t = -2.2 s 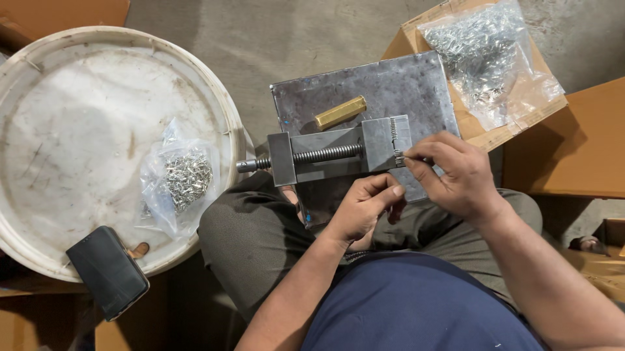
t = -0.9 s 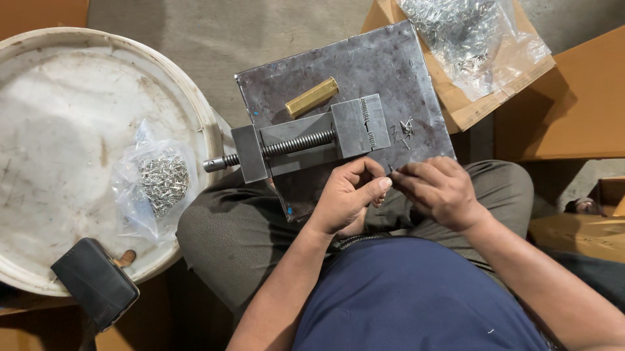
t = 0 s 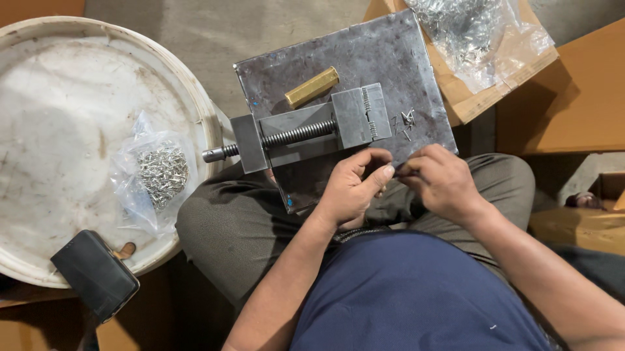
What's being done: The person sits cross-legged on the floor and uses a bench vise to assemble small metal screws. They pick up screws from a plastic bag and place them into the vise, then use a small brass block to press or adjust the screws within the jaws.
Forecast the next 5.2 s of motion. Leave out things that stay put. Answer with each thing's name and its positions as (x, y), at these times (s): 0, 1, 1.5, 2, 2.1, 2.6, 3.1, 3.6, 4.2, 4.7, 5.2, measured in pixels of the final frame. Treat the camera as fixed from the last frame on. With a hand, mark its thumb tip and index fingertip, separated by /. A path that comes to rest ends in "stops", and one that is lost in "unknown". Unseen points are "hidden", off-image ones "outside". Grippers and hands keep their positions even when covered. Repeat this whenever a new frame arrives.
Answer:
small metal screw: (395, 173) (364, 136) (366, 155) (363, 148) (363, 148) (359, 150) hidden hidden hidden hidden hidden
small metal screw: hidden hidden hidden hidden hidden hidden hidden (397, 151) (386, 189) (362, 151) hidden
left hand: (389, 173)/(392, 165) (378, 183)/(380, 186) (383, 193)/(379, 198) (385, 196)/(378, 198) (384, 196)/(378, 199) (383, 195)/(378, 197) (384, 198)/(384, 196) (386, 197)/(388, 192) (387, 197)/(389, 200) (389, 198)/(390, 193) (389, 198)/(390, 191)
right hand: (405, 179)/(407, 171) (374, 137)/(379, 130) (376, 160)/(378, 151) (372, 153)/(374, 146) (371, 153)/(375, 145) (367, 157)/(369, 148) (419, 148)/(420, 138) (404, 154)/(405, 147) (397, 192)/(395, 186) (372, 155)/(375, 146) (401, 129)/(402, 120)

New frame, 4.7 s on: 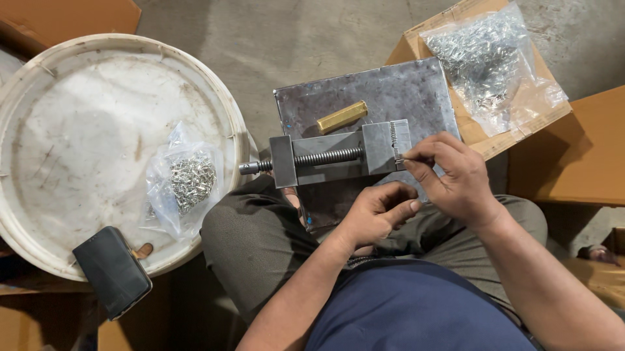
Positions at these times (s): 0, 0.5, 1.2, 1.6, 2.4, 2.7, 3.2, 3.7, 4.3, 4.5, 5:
small metal screw: hidden hidden (427, 156) (421, 191) (404, 164) (399, 163) hidden hidden hidden hidden hidden
small metal screw: hidden hidden hidden hidden hidden hidden hidden (425, 151) (419, 194) (421, 183) (399, 164)
right hand: (408, 163)/(412, 154) (434, 143)/(435, 135) (428, 162)/(434, 158) (428, 193)/(430, 189) (414, 168)/(418, 162) (408, 169)/(410, 161) (435, 147)/(435, 140) (425, 158)/(429, 154) (427, 196)/(425, 190) (429, 185)/(431, 179) (408, 172)/(409, 163)

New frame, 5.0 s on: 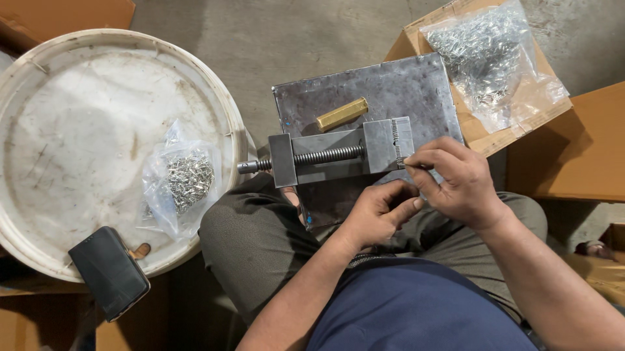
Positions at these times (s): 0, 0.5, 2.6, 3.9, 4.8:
left hand: (421, 203)/(419, 203) (420, 203)/(418, 199) (412, 178)/(414, 179) (416, 193)/(414, 189) (425, 209)/(424, 186)
right hand: (410, 170)/(411, 161) (445, 146)/(447, 138) (420, 166)/(420, 157) unknown

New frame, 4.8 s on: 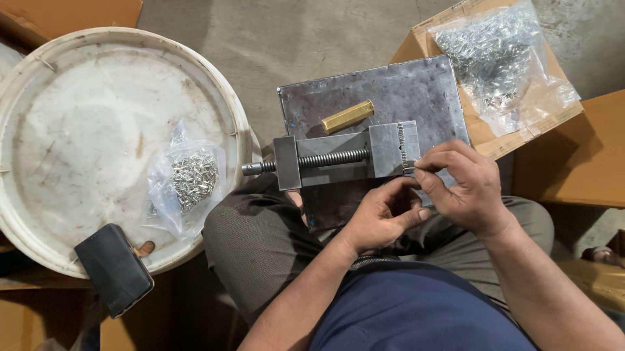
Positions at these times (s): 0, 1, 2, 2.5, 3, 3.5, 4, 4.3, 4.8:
small metal screw: hidden hidden hidden hidden hidden (416, 198) (408, 170) (409, 169) hidden
right hand: (419, 171)/(424, 165) (457, 167)/(459, 158) (441, 169)/(437, 153) unknown

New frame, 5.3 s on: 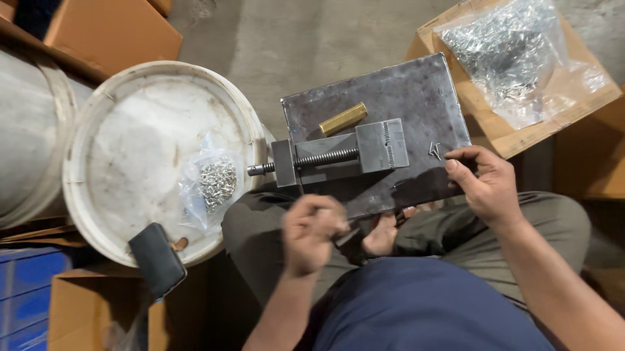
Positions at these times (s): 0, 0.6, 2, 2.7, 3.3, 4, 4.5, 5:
brass hexagonal block: (343, 119) (343, 119) (343, 119) (339, 117) (332, 96) (410, 100) (400, 103) (395, 124)
left hand: (329, 210)/(334, 209) (248, 152)/(255, 149) (272, 133)/(271, 152) (268, 134)/(270, 148) (264, 129)/(260, 141) (378, 172)/(374, 123) (378, 173)/(372, 130) (378, 172)/(372, 128)
right hand: (450, 165)/(449, 160) (454, 174)/(452, 166) (348, 171)/(336, 110) (339, 125)/(325, 108) (343, 114)/(332, 93) (405, 116)/(425, 73) (393, 121)/(408, 81) (393, 141)/(400, 105)

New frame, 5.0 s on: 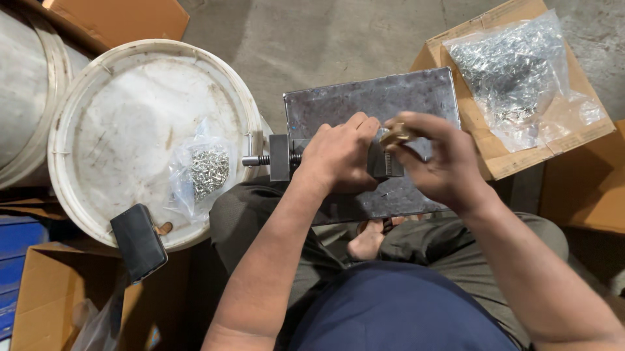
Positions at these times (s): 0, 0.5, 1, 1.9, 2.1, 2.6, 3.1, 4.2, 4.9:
brass hexagonal block: (394, 135) (394, 156) (400, 163) (394, 124) (396, 118) (402, 158) (445, 156) (382, 81) hidden
steel bench vise with screw handle: (332, 158) (332, 158) (332, 158) (332, 158) (332, 158) (332, 158) (332, 158) (340, 144) (330, 136)
left hand: (372, 181)/(371, 136) (371, 184)/(371, 132) (369, 188)/(372, 131) (369, 183)/(372, 135) (367, 183)/(372, 133) (364, 185)/(367, 132) (367, 188)/(364, 131) (252, 126)/(252, 118) (235, 94)/(240, 86)
right hand: (391, 152)/(402, 116) (393, 173)/(406, 142) (397, 184)/(407, 157) (389, 145)/(395, 114) (388, 141)/(396, 109) (393, 176)/(393, 150) (429, 165)/(454, 133) (379, 99)/(376, 70) (339, 126)/(348, 97)

